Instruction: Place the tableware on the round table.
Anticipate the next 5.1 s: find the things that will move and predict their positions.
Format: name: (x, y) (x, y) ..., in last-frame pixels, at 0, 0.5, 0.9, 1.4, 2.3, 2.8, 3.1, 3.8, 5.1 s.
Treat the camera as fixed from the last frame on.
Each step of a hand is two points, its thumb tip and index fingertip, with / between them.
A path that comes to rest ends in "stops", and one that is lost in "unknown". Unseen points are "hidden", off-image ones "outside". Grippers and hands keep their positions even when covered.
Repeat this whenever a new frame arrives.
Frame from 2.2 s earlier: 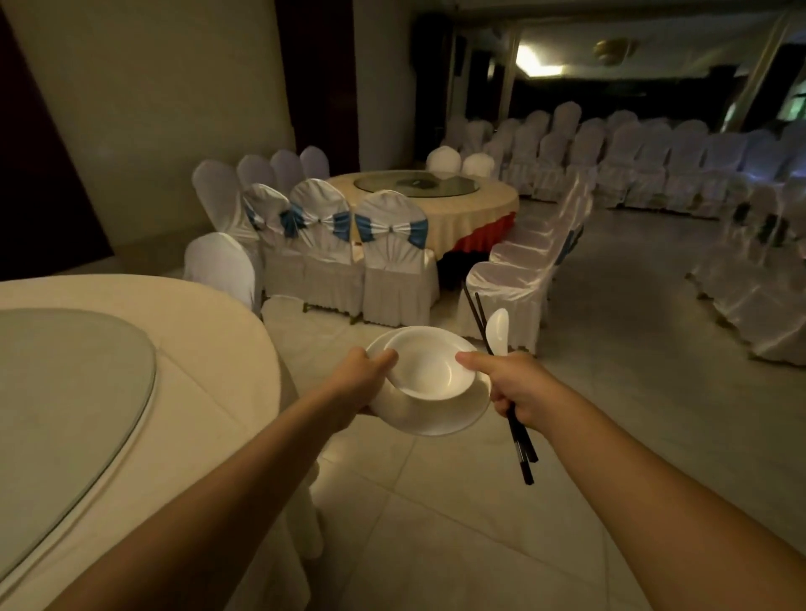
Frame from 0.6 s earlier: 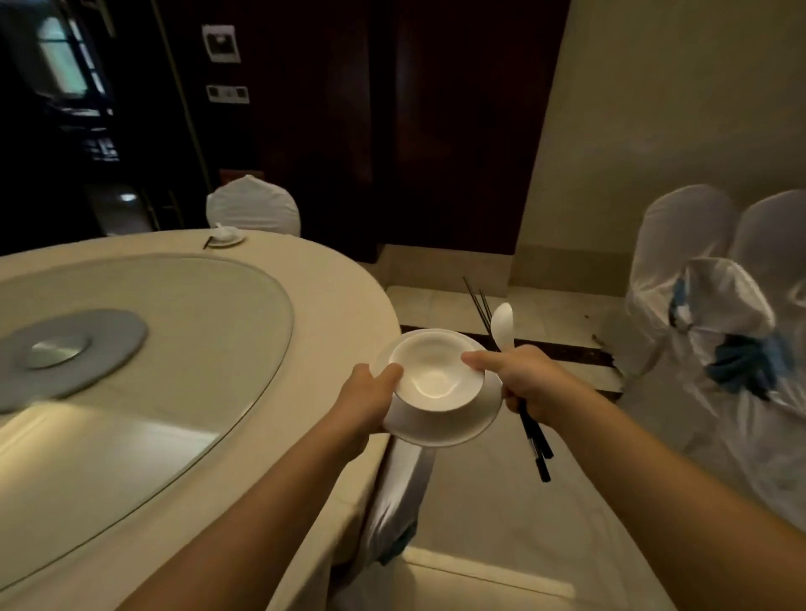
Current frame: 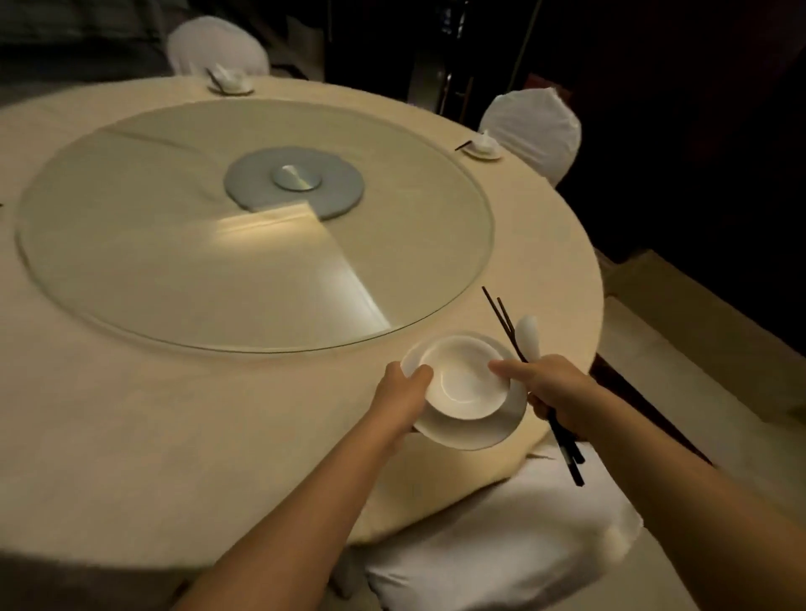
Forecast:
white plate: (462, 401) (459, 404) (442, 400) (445, 399) (463, 389) stops
white bowl: (463, 377) (460, 390) (445, 389) (448, 389) (471, 378) stops
white ceramic spoon: (528, 339) (492, 352) (476, 358) (490, 358) (492, 380) (469, 403) (461, 377) (443, 393) (450, 394)
pair of black chopsticks: (535, 384) (507, 376) (489, 374) (497, 375) (520, 408) (496, 426) (473, 438) (476, 435) (526, 369)
left hand: (424, 366)/(413, 364) (431, 391)/(405, 403) (416, 394)/(395, 406) (414, 400)/(419, 405) (485, 378)/(491, 391) (450, 408)/(461, 404) (428, 419)/(441, 418) (432, 415)/(441, 417) (503, 343)/(505, 357)
right hand: (489, 364)/(506, 385) (475, 376)/(485, 384) (460, 373)/(467, 385) (470, 376)/(482, 388) (515, 426)/(498, 436) (504, 411)/(491, 419) (491, 384)/(485, 393) (471, 403)/(464, 404) (544, 395)/(540, 413)

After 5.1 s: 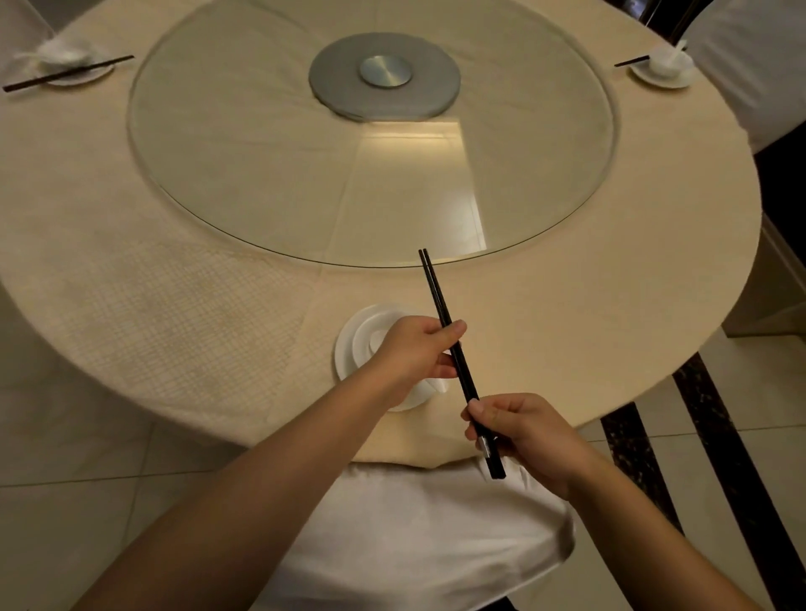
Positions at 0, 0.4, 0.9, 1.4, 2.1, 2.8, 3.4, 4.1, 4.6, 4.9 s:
white bowl: (375, 339) (375, 339) (375, 339) (375, 339) (391, 342) (391, 342) (390, 344) (397, 345) stops
white ceramic spoon: (435, 383) (435, 383) (435, 383) (435, 383) (391, 355) (393, 362) stops
pair of black chopsticks: (460, 363) (455, 367) (434, 358) (433, 354) (433, 354) (435, 360) (433, 360) (430, 358) (423, 352) (423, 352)
left hand: (464, 322)/(463, 340) (327, 325)/(334, 327) (330, 363)/(332, 364) (338, 354)/(328, 345) (356, 347)/(355, 339) (356, 346)/(358, 342) (355, 346)/(359, 343) (360, 347)/(364, 344) (338, 339)/(346, 344) (334, 281)/(342, 295)
right hand: (469, 404)/(459, 422) (452, 396)/(454, 414) (433, 385)/(442, 409) (465, 362)/(461, 374) (396, 400)/(405, 383) (441, 369)/(454, 370) (433, 372)/(444, 386) (421, 367)/(438, 386) (502, 375)/(497, 393) (487, 333)/(481, 346)

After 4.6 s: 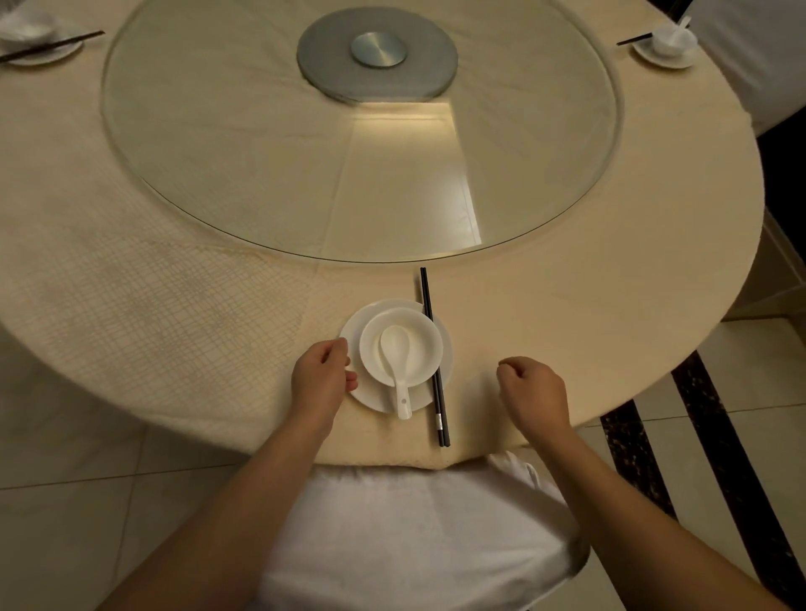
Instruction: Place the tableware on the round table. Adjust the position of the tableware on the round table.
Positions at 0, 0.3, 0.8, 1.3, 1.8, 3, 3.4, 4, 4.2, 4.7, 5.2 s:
left hand: (339, 340)/(348, 345) (335, 281)/(343, 295) (435, 226)/(410, 164) outside/(795, 119) outside outside (735, 3)/(709, 6) (689, 42)/(666, 66) (685, 36)/(660, 62) (684, 39)/(664, 68) (686, 44)/(670, 62)
right hand: (510, 374)/(505, 393) (495, 333)/(488, 345) (544, 260)/(565, 202) outside outside outside outside outside outside/(664, 9) (667, 15)/(671, 19) (668, 19)/(676, 13)

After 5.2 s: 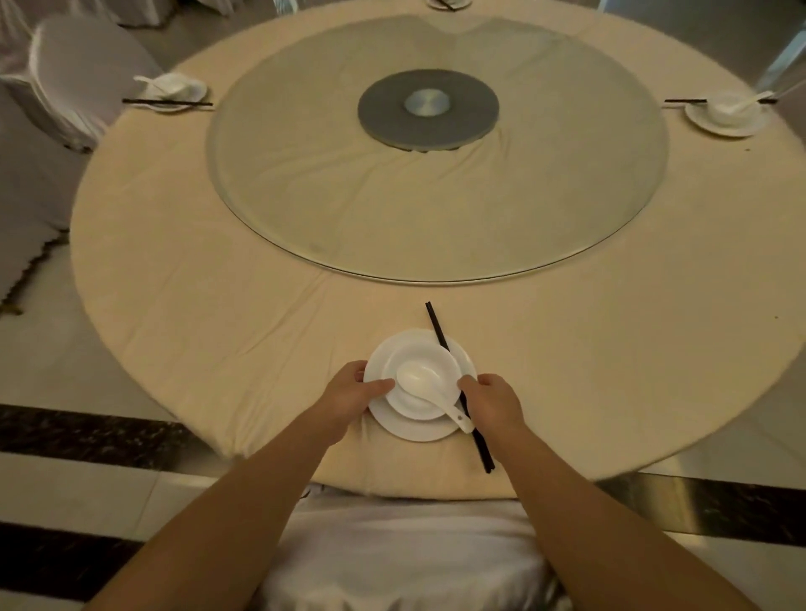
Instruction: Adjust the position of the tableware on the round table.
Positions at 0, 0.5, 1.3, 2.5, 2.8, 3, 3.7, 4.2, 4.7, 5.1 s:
white plate: (419, 385) (421, 384) (419, 383) (421, 386) (421, 386) (421, 386) (562, 282) stops
left hand: (395, 382)/(386, 371) (396, 378)/(380, 367) (395, 377)/(381, 366) (396, 377)/(381, 365) (396, 377)/(383, 367) (397, 379)/(382, 366) (375, 358)/(375, 372) (512, 244)/(498, 211) outside outside
right hand: (465, 380)/(473, 393) (440, 424)/(458, 403) (405, 431)/(421, 424) (454, 444)/(465, 453) (452, 443)/(464, 452) (451, 444)/(464, 453) (507, 410)/(517, 434) (657, 349)/(673, 333) outside outside

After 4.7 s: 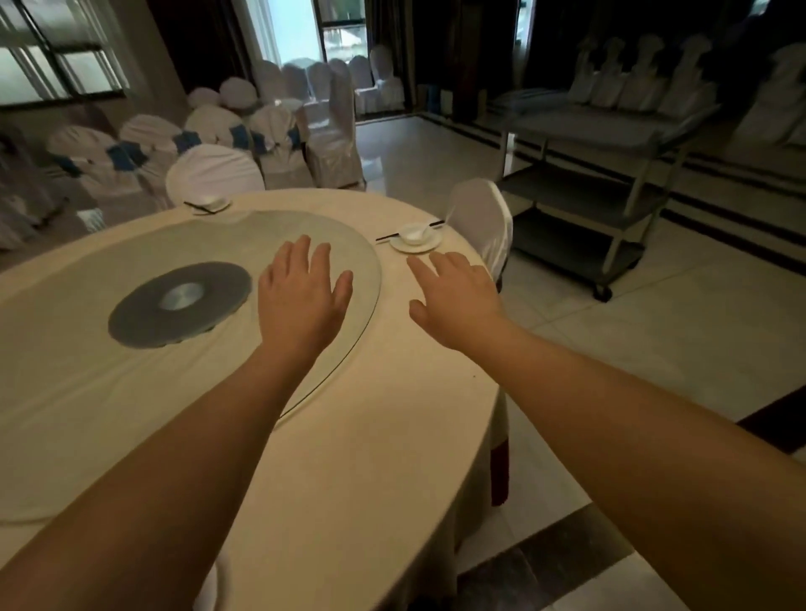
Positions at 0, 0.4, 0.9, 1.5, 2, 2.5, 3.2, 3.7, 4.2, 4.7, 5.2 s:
left hand: (345, 274)/(320, 246) (388, 223)/(364, 202) (421, 170)/(398, 152) (460, 153)/(438, 144) (424, 160)/(404, 156) (399, 167)/(380, 165) (429, 234)/(423, 246) unknown
right hand: (414, 295)/(413, 249) (458, 227)/(453, 189) (469, 168)/(465, 136) (494, 146)/(485, 127) (450, 147)/(438, 134) (405, 156)/(389, 148) (402, 199)/(399, 209) unknown

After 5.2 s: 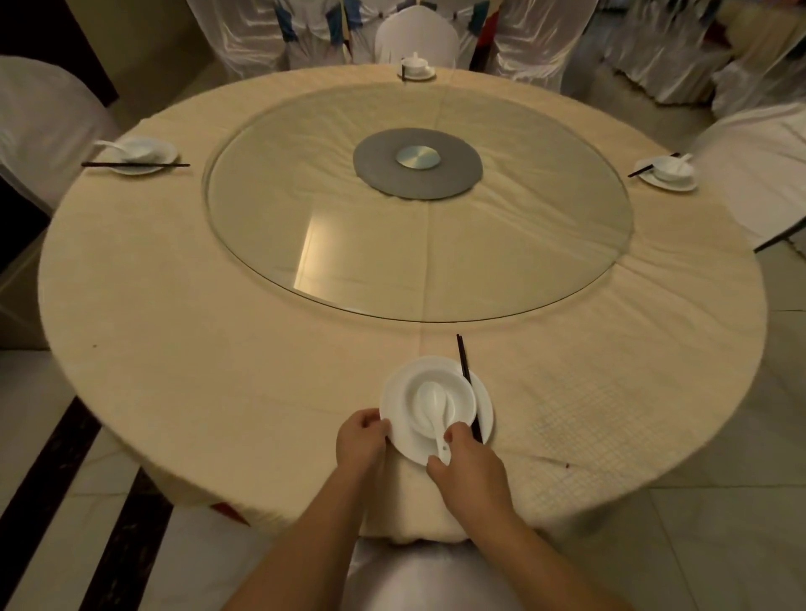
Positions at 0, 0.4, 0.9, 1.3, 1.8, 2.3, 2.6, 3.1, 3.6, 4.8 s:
pair of black chopsticks: (472, 403) (477, 422) (475, 417) (472, 415) (472, 415) (472, 428) (472, 428) hidden hidden hidden
left hand: (385, 426)/(387, 417) (384, 425)/(384, 417) (386, 425)/(385, 417) (385, 425)/(384, 417) (386, 425)/(385, 417) (369, 373)/(366, 368) (525, 256)/(499, 215) outside outside outside
right hand: (432, 448)/(446, 441) (478, 437)/(488, 443) (477, 483)/(496, 484) (475, 482)/(486, 481) (472, 485)/(485, 483) (507, 435)/(523, 433) (632, 304)/(622, 287) outside outside outside

